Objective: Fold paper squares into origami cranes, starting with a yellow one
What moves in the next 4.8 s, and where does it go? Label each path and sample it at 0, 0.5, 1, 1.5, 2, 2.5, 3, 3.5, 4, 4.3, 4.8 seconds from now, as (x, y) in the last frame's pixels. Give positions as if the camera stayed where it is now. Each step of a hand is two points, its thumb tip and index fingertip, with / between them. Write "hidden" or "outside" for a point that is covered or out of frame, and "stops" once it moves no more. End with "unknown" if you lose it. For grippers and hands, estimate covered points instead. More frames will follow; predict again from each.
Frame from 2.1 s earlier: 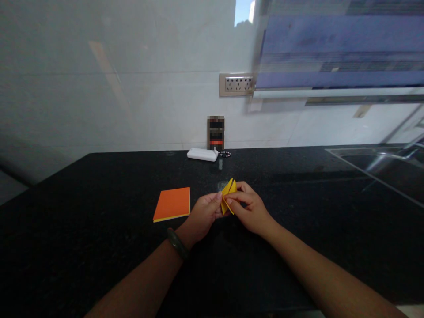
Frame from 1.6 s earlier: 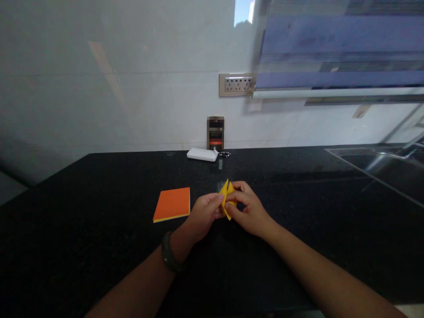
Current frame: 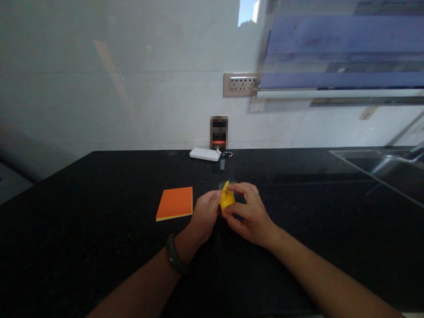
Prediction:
yellow folded origami paper: (227, 198) (226, 196) (226, 199) (231, 203) (225, 196) (228, 204) (227, 200) (227, 203) (230, 208) (223, 197) (228, 197)
left hand: (224, 192)/(230, 193) (225, 192)/(229, 194) (224, 191)/(230, 192) (234, 199)/(237, 200) (224, 194)/(228, 197) (228, 201)/(230, 204) (226, 198)/(228, 199) (226, 200)/(226, 200) (229, 199)/(231, 202) (221, 190)/(223, 193) (225, 193)/(228, 191)
right hand: (229, 212)/(225, 214) (231, 209)/(223, 209) (230, 199)/(234, 195) (234, 196)/(234, 198) (231, 192)/(233, 196) (232, 200)/(234, 207) (234, 192)/(229, 198) (227, 200)/(229, 199) (230, 196)/(231, 200) (224, 210)/(227, 196) (229, 199)/(228, 199)

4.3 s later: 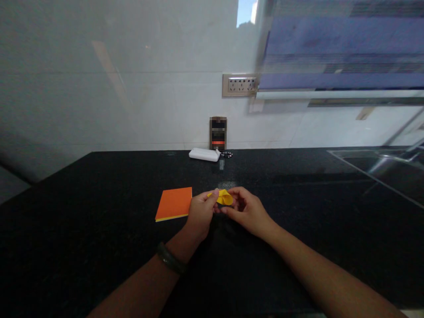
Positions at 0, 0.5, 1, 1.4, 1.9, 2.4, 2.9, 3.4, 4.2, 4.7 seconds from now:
yellow folded origami paper: (223, 197) (228, 197) (228, 199) (226, 202) (228, 204) (227, 206) (228, 209) (229, 212) (231, 206) (229, 208)
left hand: (221, 190)/(223, 193) (225, 193)/(228, 191) (228, 195)/(226, 193) (226, 194)/(226, 197) (230, 198)/(229, 199) (232, 200)/(231, 201) (234, 201)/(232, 203) (235, 204)/(232, 207) (232, 198)/(235, 201) (230, 200)/(232, 200)
right hand: (224, 210)/(227, 196) (229, 199)/(228, 199) (231, 195)/(228, 199) (229, 198)/(227, 199) (230, 197)/(230, 197) (231, 197)/(227, 198) (228, 200)/(228, 199) (228, 199)/(229, 203) (231, 195)/(232, 202) (231, 198)/(235, 207)

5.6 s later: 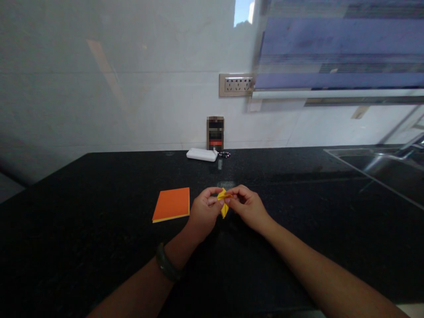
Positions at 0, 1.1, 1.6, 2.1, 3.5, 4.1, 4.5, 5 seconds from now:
yellow folded origami paper: (224, 202) (226, 199) (226, 202) (226, 204) (228, 200) (229, 191) (220, 198) (222, 202)
left hand: (228, 201)/(223, 193) (229, 203)/(224, 186) (229, 200)/(229, 197) (231, 203)/(228, 202) (227, 199)/(225, 207) (214, 186)/(217, 192) (212, 186)/(211, 196) (224, 196)/(223, 200)
right hand: (226, 199)/(225, 197) (227, 199)/(227, 204) (228, 196)/(231, 199) (226, 195)/(229, 198) (228, 193)/(232, 200) (235, 187)/(238, 193) (225, 202)/(231, 207) (223, 202)/(224, 207)

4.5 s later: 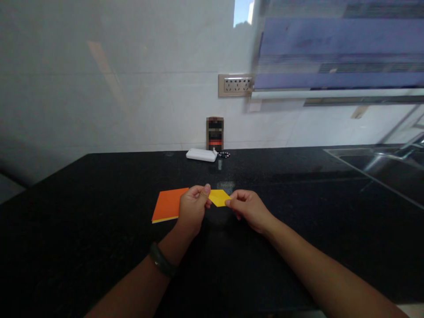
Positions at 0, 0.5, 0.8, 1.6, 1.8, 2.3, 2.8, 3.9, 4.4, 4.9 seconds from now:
left hand: (211, 185)/(210, 196) (223, 196)/(222, 200) (225, 197)/(224, 202) (226, 198)/(225, 201) (226, 198)/(225, 204) (226, 200)/(226, 203) (223, 202)/(221, 213) (226, 198)/(224, 204) (225, 198)/(225, 202) (221, 192)/(222, 197)
right hand: (224, 202)/(230, 207) (222, 202)/(224, 207) (226, 197)/(226, 204) (226, 198)/(229, 198) (226, 198)/(230, 198) (226, 199)/(229, 201) (227, 203)/(230, 207) (224, 199)/(227, 205) (224, 200)/(228, 209) (225, 201)/(226, 206)

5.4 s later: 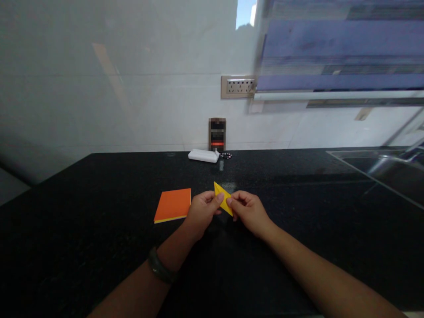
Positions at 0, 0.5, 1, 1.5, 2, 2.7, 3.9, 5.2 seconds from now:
right hand: (227, 199)/(229, 204) (226, 198)/(228, 201) (229, 199)/(230, 196) (229, 200)/(230, 194) (231, 200)/(227, 197) (232, 202)/(229, 204) (232, 205)/(222, 202) (228, 202)/(229, 207)

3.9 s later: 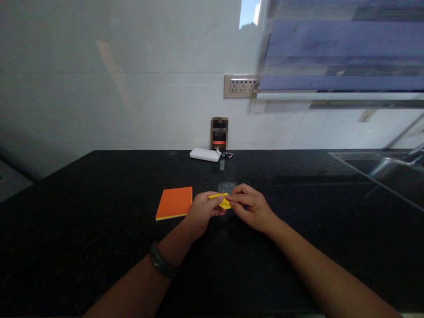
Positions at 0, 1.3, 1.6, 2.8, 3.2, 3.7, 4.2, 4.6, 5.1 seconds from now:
left hand: (225, 197)/(226, 198) (227, 196)/(227, 201) (226, 194)/(226, 196) (230, 201)/(230, 203) (231, 203)/(230, 205) (231, 201)/(231, 206) (229, 202)/(230, 204) stops
right hand: (233, 203)/(223, 200) (229, 200)/(230, 205) (233, 194)/(234, 199) (232, 200)/(229, 198) (235, 202)/(228, 204) (237, 204)/(228, 205) (230, 199)/(229, 202) stops

